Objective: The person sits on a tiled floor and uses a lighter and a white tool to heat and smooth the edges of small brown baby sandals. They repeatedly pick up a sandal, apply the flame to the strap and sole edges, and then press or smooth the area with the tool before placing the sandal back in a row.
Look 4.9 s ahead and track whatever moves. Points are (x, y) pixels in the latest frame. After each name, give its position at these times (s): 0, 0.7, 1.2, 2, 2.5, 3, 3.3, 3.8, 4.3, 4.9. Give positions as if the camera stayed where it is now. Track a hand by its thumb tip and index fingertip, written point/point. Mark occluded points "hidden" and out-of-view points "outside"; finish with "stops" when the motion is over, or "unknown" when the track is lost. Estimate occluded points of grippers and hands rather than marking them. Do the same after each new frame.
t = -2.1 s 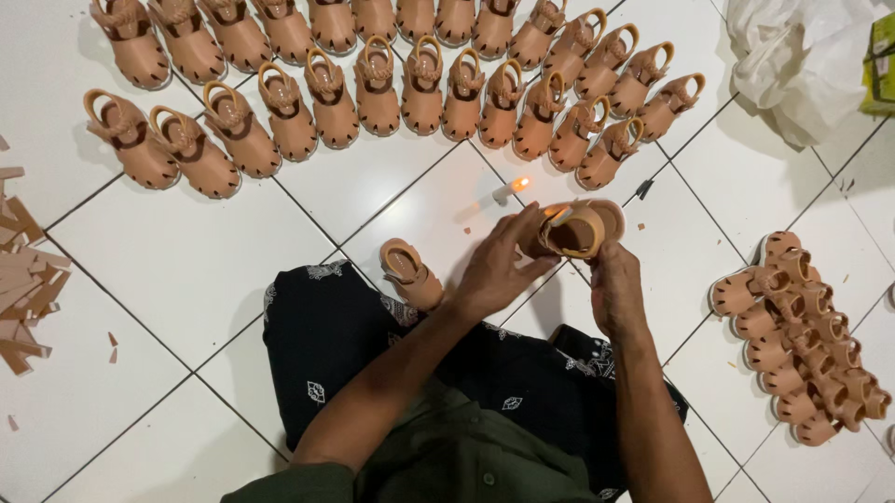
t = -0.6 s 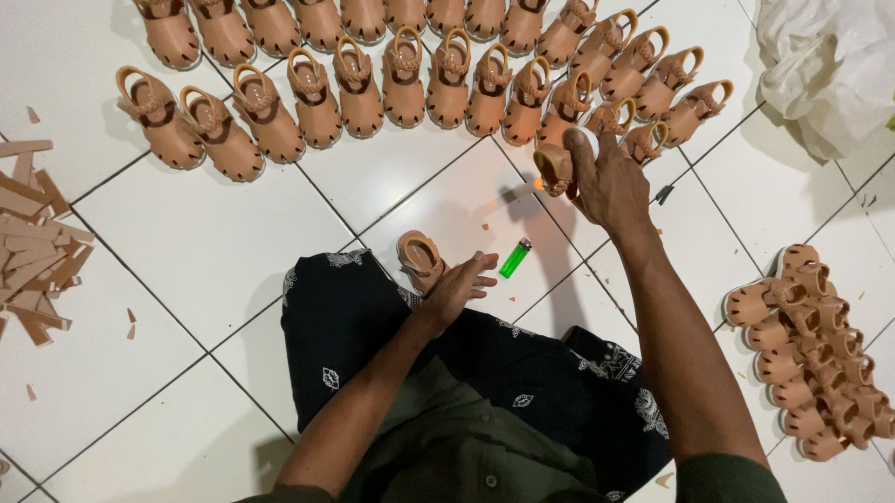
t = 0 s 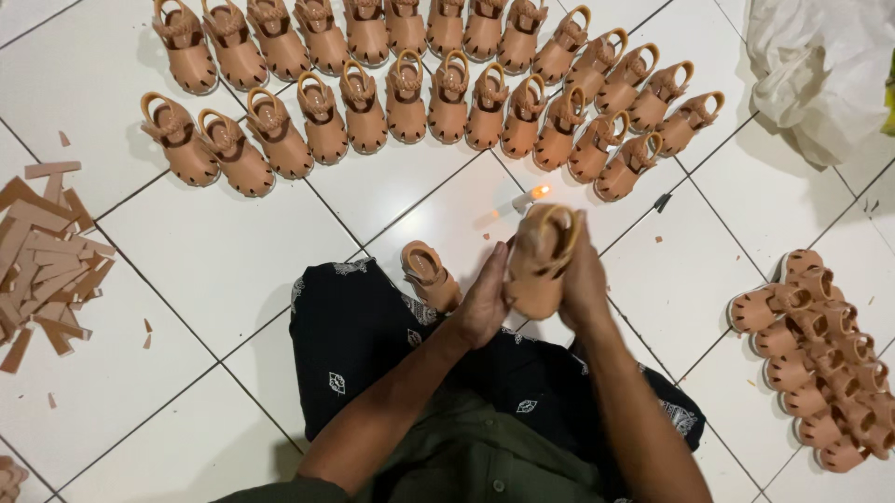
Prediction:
small brown baby sandal: (540, 261) (533, 294) (527, 364) (511, 365) (541, 310) (545, 310) (553, 309) (585, 290) (578, 275) (578, 275)
small brown baby sandal: (431, 277) (431, 277) (431, 277) (431, 277) (431, 277) (431, 277) (431, 277) (436, 280) (480, 289) (579, 263)
left hand: (494, 247)/(533, 235) (539, 314)/(532, 274) (532, 313)/(561, 348) (527, 315)/(522, 328) (543, 330)/(547, 283) (548, 326)/(538, 275) (556, 339)/(541, 277) (452, 272)/(441, 255) (476, 272)/(470, 281) (523, 267)/(536, 270)
right hand: (587, 220)/(548, 225) (591, 294)/(576, 301) (591, 385)/(583, 340) (581, 380)/(564, 345) (608, 327)/(613, 321) (579, 335)/(576, 323) (572, 330)/(563, 306) (592, 300)/(603, 289) (501, 347)/(525, 298) (585, 310)/(615, 279)

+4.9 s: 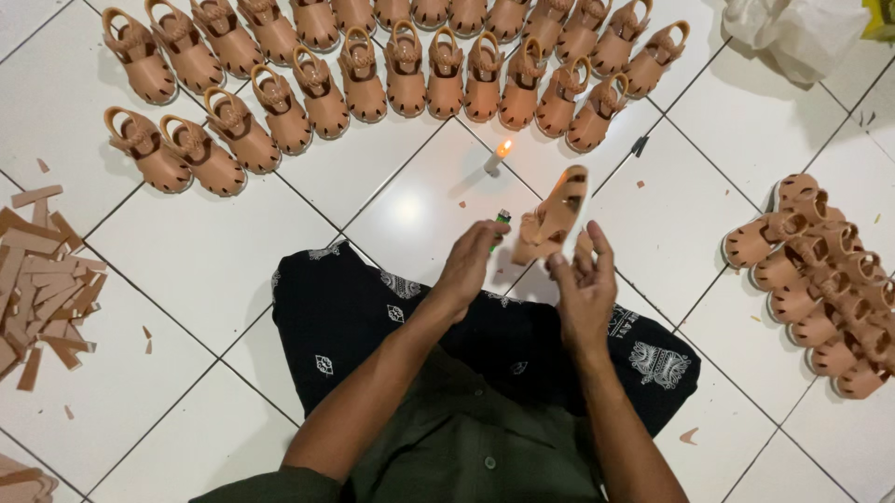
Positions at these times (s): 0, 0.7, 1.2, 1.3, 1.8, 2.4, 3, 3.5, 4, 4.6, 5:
small brown baby sandal: (554, 217) (531, 100) (528, 104) (533, 106) (528, 108) (527, 105) (528, 130) (555, 197) (515, 117) stops
left hand: (491, 224)/(509, 228) (466, 128)/(478, 117) (465, 141)/(472, 121) (465, 141)/(472, 124) (461, 140)/(471, 127) (455, 145)/(464, 127) (459, 152)/(456, 126) (570, 246)/(531, 189) (483, 221)/(472, 209) (476, 218)/(469, 211) (477, 217)/(470, 210)
right hand: (556, 257)/(586, 224) (539, 134)/(567, 106) (544, 135)/(566, 111) (547, 136)/(570, 112) (545, 141)/(565, 117) (544, 138)/(564, 115) (561, 149)/(559, 137) (585, 203)/(569, 180) (544, 101)/(549, 126) stops

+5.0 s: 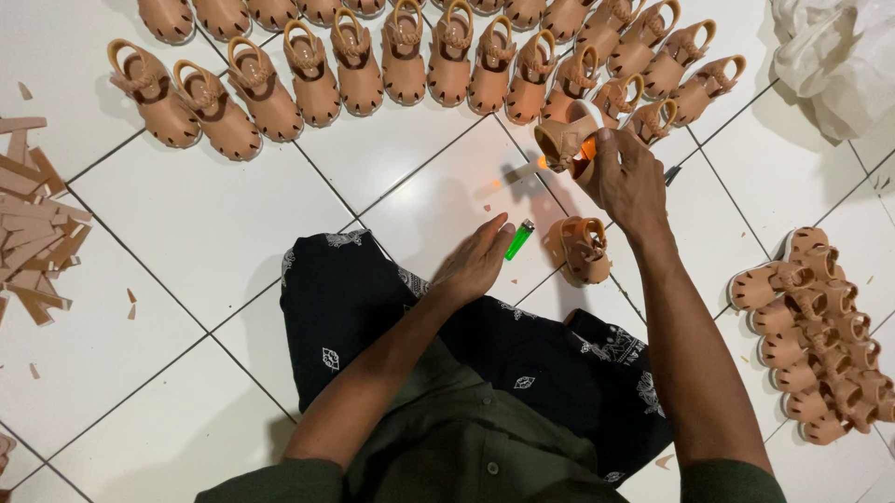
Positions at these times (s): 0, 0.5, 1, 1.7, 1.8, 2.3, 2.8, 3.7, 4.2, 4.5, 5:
small brown baby sandal: (575, 142) (532, 252) (544, 305) (546, 416) (550, 421) (552, 419) (540, 421) (553, 344) (568, 303) (555, 303) (553, 282)
left hand: (510, 229)/(499, 217) (512, 245)/(533, 223) (540, 294)/(540, 252) (478, 269)/(568, 351) (485, 274)/(571, 359) (514, 281)/(567, 368) (509, 284)/(562, 366) (528, 281)/(533, 272) (541, 298)/(514, 238) (526, 282)/(508, 233) (517, 276)/(491, 227)
right hand: (604, 130)/(595, 147) (553, 236)/(541, 226) (576, 272)/(562, 276) (543, 380)/(530, 314) (544, 385)/(535, 332) (549, 373)/(553, 340) (546, 381)/(538, 349) (618, 301)/(622, 257) (572, 288)/(569, 279) (546, 285)/(535, 274) (531, 271)/(518, 261)

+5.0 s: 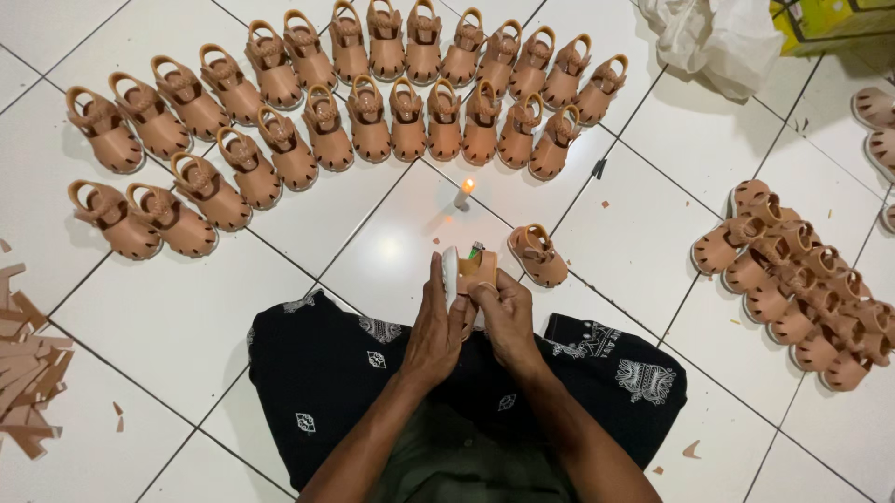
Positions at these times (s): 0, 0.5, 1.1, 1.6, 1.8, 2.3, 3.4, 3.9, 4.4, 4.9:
small brown baby sandal: (538, 256) (538, 256) (533, 252) (509, 262) (508, 266) (514, 302) (698, 220) stops
small brown baby sandal: (470, 282) (450, 288) (417, 263) (442, 274) (440, 273) (463, 300) (724, 183) stops
left hand: (457, 290)/(430, 254) (424, 267)/(447, 260) (427, 305)/(390, 256) (423, 303)/(427, 250) (419, 303)/(427, 249) (434, 318)/(463, 272) (437, 331)/(429, 251) (454, 326)/(440, 315) (472, 472)/(445, 455) (467, 380)/(468, 374)
right hand: (473, 283)/(461, 278) (470, 287)/(489, 253) (521, 279)/(547, 250) (522, 282)/(518, 244) (522, 286)/(517, 247) (525, 316)/(489, 301) (661, 223)/(720, 189) (575, 248)/(587, 226) (591, 318)/(583, 292) (552, 236)/(569, 227)

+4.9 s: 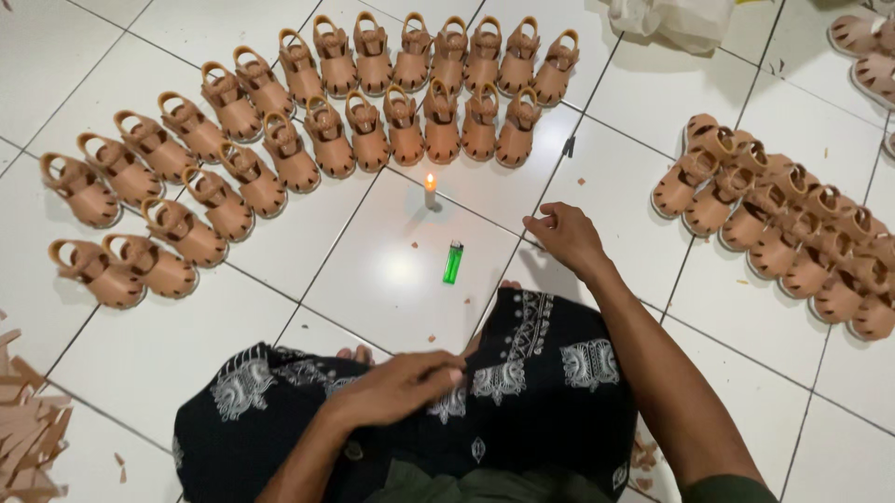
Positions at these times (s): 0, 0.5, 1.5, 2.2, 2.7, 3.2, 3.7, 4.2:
small brown baby sandal: (517, 130) (518, 134) (524, 208) (498, 155) (468, 158) (476, 162) (470, 161) (458, 165)
left hand: (449, 379)/(455, 374) (415, 289)/(413, 290) (385, 214)/(393, 197) (382, 193)/(388, 169) (402, 192)/(398, 167) stops
right hand: (523, 221)/(543, 210) (494, 138)/(514, 155) (553, 206)/(544, 187) (518, 145)/(511, 136) (477, 152)/(481, 142) (484, 154)/(490, 146) (480, 157)/(483, 144) (470, 161)/(474, 147)

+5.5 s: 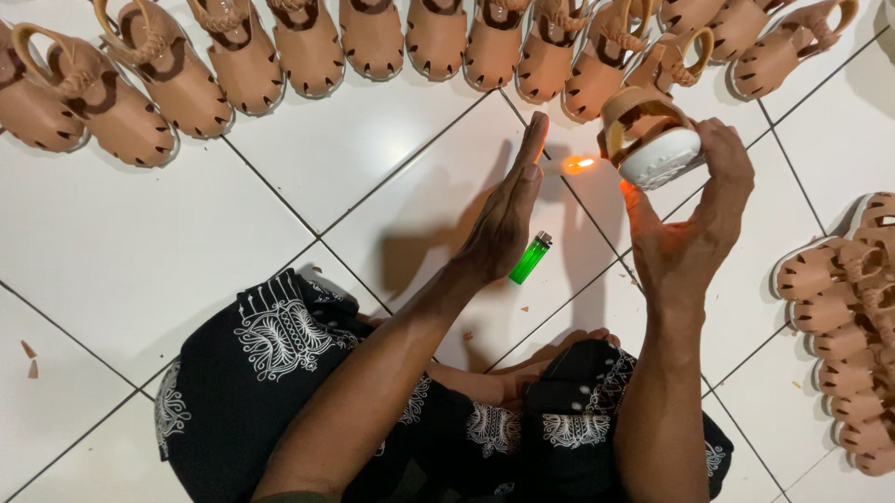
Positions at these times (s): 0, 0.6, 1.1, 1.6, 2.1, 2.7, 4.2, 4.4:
small brown baby sandal: (650, 140) (636, 152) (630, 152) (634, 229) (640, 164) (551, 244) (555, 264) (559, 272)
left hand: (532, 169)/(539, 116) (532, 168)/(537, 118) (531, 170)/(536, 119) (620, 292)/(579, 179) (518, 245)/(489, 185) (555, 274)/(552, 249) (563, 303)/(547, 218) (562, 311)/(551, 238)
right hand: (627, 185)/(698, 137) (622, 194)/(688, 146) (618, 193)/(680, 144) (609, 293)/(679, 215) (626, 207)/(689, 154) (566, 295)/(636, 230) (553, 289)/(569, 249) (562, 271)/(564, 265)

